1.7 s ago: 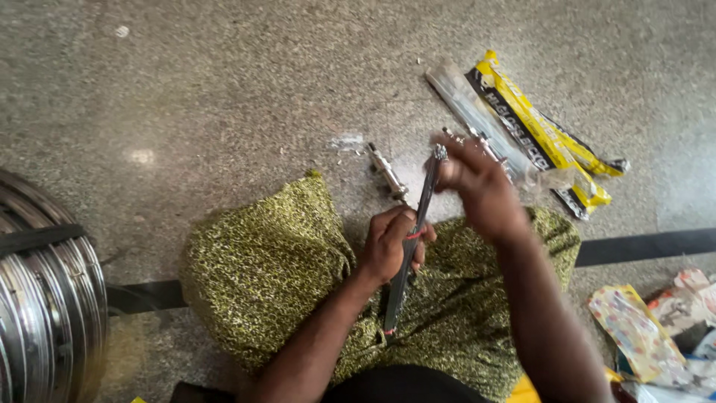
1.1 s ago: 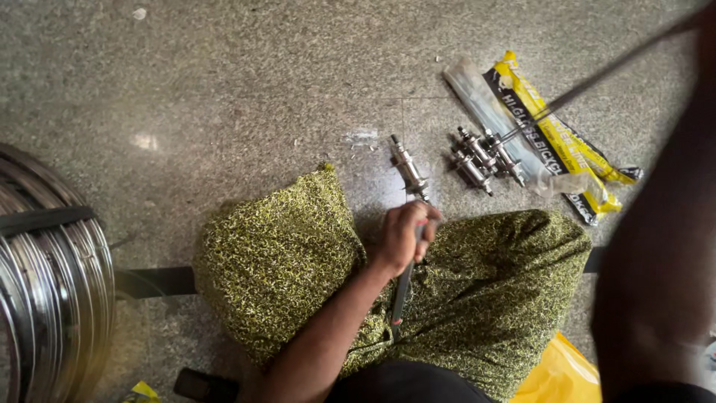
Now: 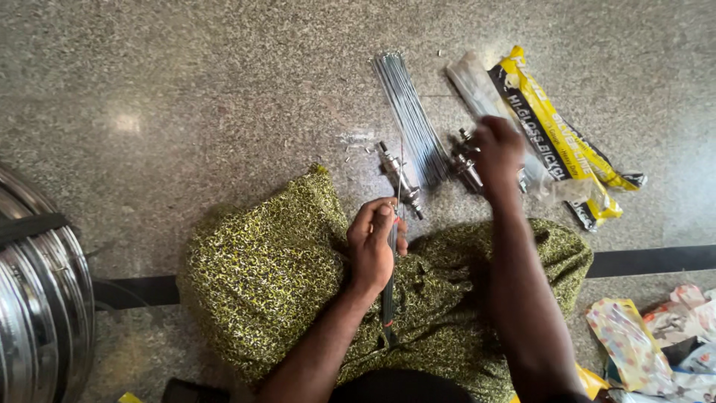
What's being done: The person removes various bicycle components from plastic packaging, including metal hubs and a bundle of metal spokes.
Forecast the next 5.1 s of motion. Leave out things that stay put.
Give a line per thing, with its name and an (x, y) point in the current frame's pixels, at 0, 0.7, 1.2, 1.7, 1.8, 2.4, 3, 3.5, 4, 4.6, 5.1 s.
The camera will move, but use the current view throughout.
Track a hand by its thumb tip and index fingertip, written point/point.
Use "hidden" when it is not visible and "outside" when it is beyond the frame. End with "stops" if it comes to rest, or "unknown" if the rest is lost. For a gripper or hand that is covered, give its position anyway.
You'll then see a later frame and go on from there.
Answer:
bundle of metal spokes: (390, 274) (415, 290) (415, 300) (428, 279) (436, 282) (420, 287) stops
small bunch of silver spokes: hidden hidden hidden hidden hidden hidden hidden (448, 228) (450, 215) (476, 194) (571, 136)
left hand: (386, 209)/(398, 204) (424, 239)/(439, 229) (433, 269)/(444, 265) (437, 264)/(439, 254) (438, 269)/(441, 251) (443, 274)/(447, 271) (439, 260)/(450, 260) (438, 257)/(448, 251) (435, 257)/(444, 244) (438, 261)/(447, 248) (437, 264)/(449, 253)
right hand: (478, 131)/(476, 118) (438, 237)/(432, 229) (467, 209)/(460, 196) (449, 265)/(460, 253) (444, 264)/(453, 257) (493, 226)/(487, 231) (450, 246)/(446, 254) (455, 186)/(446, 204) (463, 179)/(446, 186) (513, 148)/(476, 162) (689, 49)/(630, 66)

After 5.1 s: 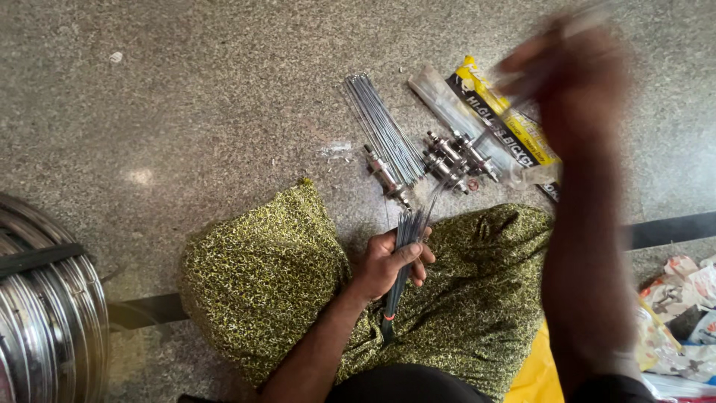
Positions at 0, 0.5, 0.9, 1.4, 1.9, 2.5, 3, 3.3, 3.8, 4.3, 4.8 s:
bundle of metal spokes: (401, 272) (399, 269) (400, 274) (403, 272) (406, 269) (405, 273) (397, 260) (384, 257) (358, 252) (340, 293) (400, 278)
small bunch of silver spokes: (509, 112) (451, 174) (418, 210) (453, 123) (531, 96) (454, 170) (592, 248) (469, 197) (381, 111) hidden hidden
left hand: (417, 245)/(428, 236) (412, 239)/(429, 228) (416, 252)/(431, 237) (417, 251)/(435, 236) (420, 251)/(438, 239) (419, 249)/(437, 241) (414, 249)/(413, 262) (391, 277)/(395, 285) (372, 258)/(381, 255) (294, 278)/(357, 280) (407, 298)/(410, 310)
right hand: (585, 28)/(545, 48) (477, 216)/(466, 213) (412, 221)/(416, 213) (438, 161)/(429, 159) (521, 89)/(507, 97) (433, 161)/(430, 166) (567, 240)/(537, 246) (457, 187)/(463, 202) (381, 125)/(385, 113) (391, 289)/(384, 272) (419, 309)/(412, 289)

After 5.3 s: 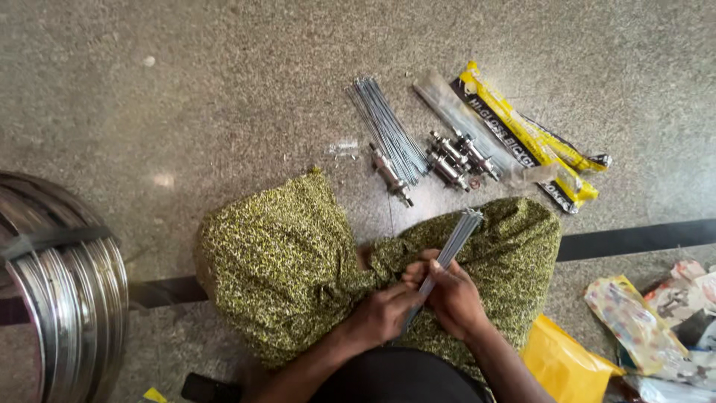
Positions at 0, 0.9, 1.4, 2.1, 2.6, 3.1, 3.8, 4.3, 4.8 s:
bundle of metal spokes: (441, 263) (475, 157) (388, 125) (457, 121) (544, 138) (528, 161) (515, 152) (503, 150) (504, 110)
chrome bicycle hub: (390, 175) (390, 175) (390, 175) (361, 166) (370, 80) (369, 118) (363, 114) (370, 114) (372, 116)
left hand: (414, 301)/(426, 298) (180, 205)/(181, 214) (355, 160)/(348, 168) (366, 147)/(358, 142) (390, 94)/(403, 79) (394, 136)/(396, 119) (392, 129)/(392, 110) (393, 132)/(397, 109) (398, 135)/(401, 112)
right hand: (437, 261)/(422, 253) (466, 146)/(462, 149) (387, 122)/(394, 129) (452, 125)/(447, 128) (486, 176)/(479, 170) (479, 143)/(463, 132) (470, 131)/(458, 126) (437, 127)/(424, 123) (448, 109)/(434, 108)

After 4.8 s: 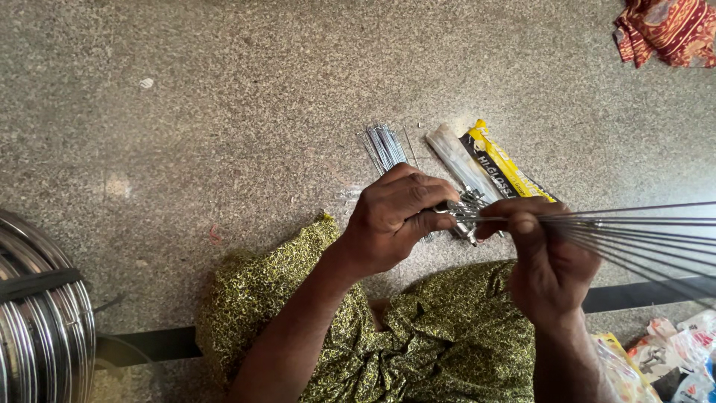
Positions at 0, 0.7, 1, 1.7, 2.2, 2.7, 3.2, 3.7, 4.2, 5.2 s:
bundle of metal spokes: (593, 233) (436, 215) (596, 251) (584, 257) (582, 235) (590, 248) (583, 252) (486, 210) (580, 248) (590, 244)
chrome bicycle hub: (434, 208) (422, 191) (411, 183) (422, 191) (422, 192) (418, 179) (425, 186) (413, 173) (420, 179) (413, 195)
left hand: (456, 227)/(458, 202) (437, 198)/(444, 183) (436, 192)/(427, 180) (451, 200)/(437, 184) (449, 200)/(435, 185) (433, 189)/(440, 173) (442, 194)/(445, 178) (422, 183)/(431, 165) (430, 189)/(437, 174) (434, 205)/(423, 196)
right hand: (528, 220)/(503, 209) (476, 240)/(467, 232) (523, 227)/(518, 216) (502, 220)/(484, 204) (490, 206)/(477, 200) (522, 217)/(502, 203) (518, 221)/(496, 205) (478, 217)/(464, 210) (509, 219)/(486, 202) (537, 225)/(508, 209)

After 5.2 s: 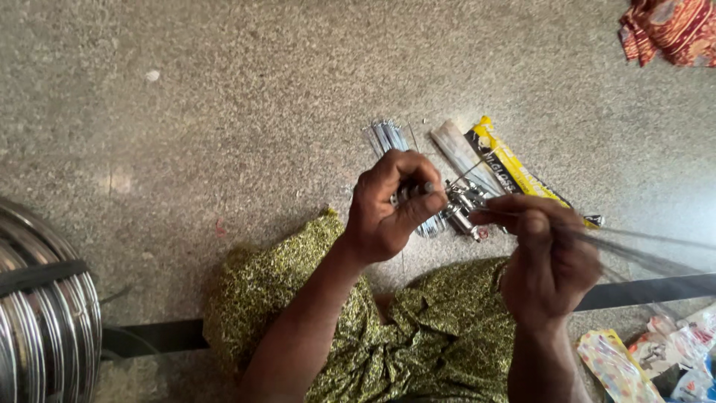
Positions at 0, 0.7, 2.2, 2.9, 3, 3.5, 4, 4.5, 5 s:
bundle of metal spokes: (593, 238) (574, 253) (582, 239) (560, 225) (573, 235) (565, 231) (575, 226) (435, 197) (591, 246)
chrome bicycle hub: (418, 190) (422, 198) (430, 186) (426, 178) (427, 179) (437, 183) (439, 186) (436, 182) (434, 180)
left hand: (439, 200)/(428, 192) (446, 204)/(431, 194) (448, 198)/(447, 182) (433, 189)/(442, 170) (436, 191)/(445, 172) (445, 196)/(456, 172) (447, 199)/(455, 176) (440, 189)/(452, 170) (437, 193)/(451, 170)
right hand: (541, 220)/(511, 204) (484, 204)/(469, 202) (522, 214)/(496, 202) (502, 203)/(483, 202) (512, 210)/(490, 201) (508, 212)/(488, 198) (510, 204)/(486, 193) (449, 221)/(452, 218) (530, 220)/(499, 207)

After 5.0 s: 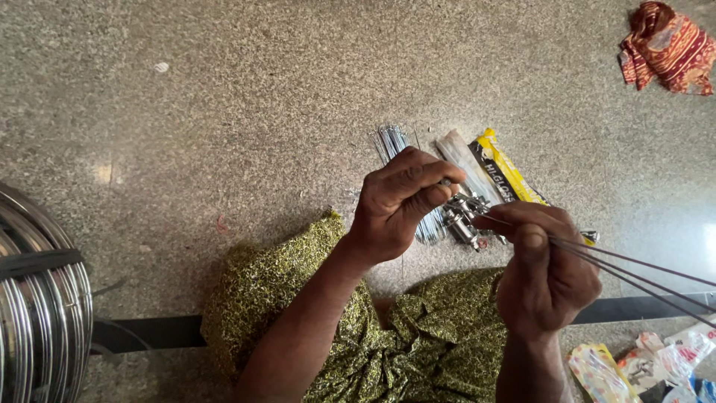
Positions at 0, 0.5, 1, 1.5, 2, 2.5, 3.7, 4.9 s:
bundle of metal spokes: (599, 257) (599, 260) (601, 264) (597, 254) (594, 244) (600, 235) (624, 156) hidden
bunch of loose silver spokes: (393, 143) (393, 143) (393, 143) (393, 143) (393, 143) (393, 143) (393, 143) (390, 161)
chrome bicycle hub: (444, 185) (442, 183) (442, 182) (422, 175) (437, 187) (442, 190) (447, 194) (396, 166)
left hand: (447, 199)/(462, 176) (444, 195)/(459, 177) (443, 195)/(458, 176) (424, 183)/(442, 165) (441, 195)/(458, 182) (445, 200)/(463, 184) (452, 203)/(460, 191) (409, 169)/(411, 162)
right hand: (541, 229)/(507, 215) (547, 230)/(511, 222) (555, 238)/(520, 222) (474, 223)/(468, 218) (521, 218)/(498, 208) (508, 214)/(488, 206) (535, 187)/(511, 176) (402, 188)/(408, 185)

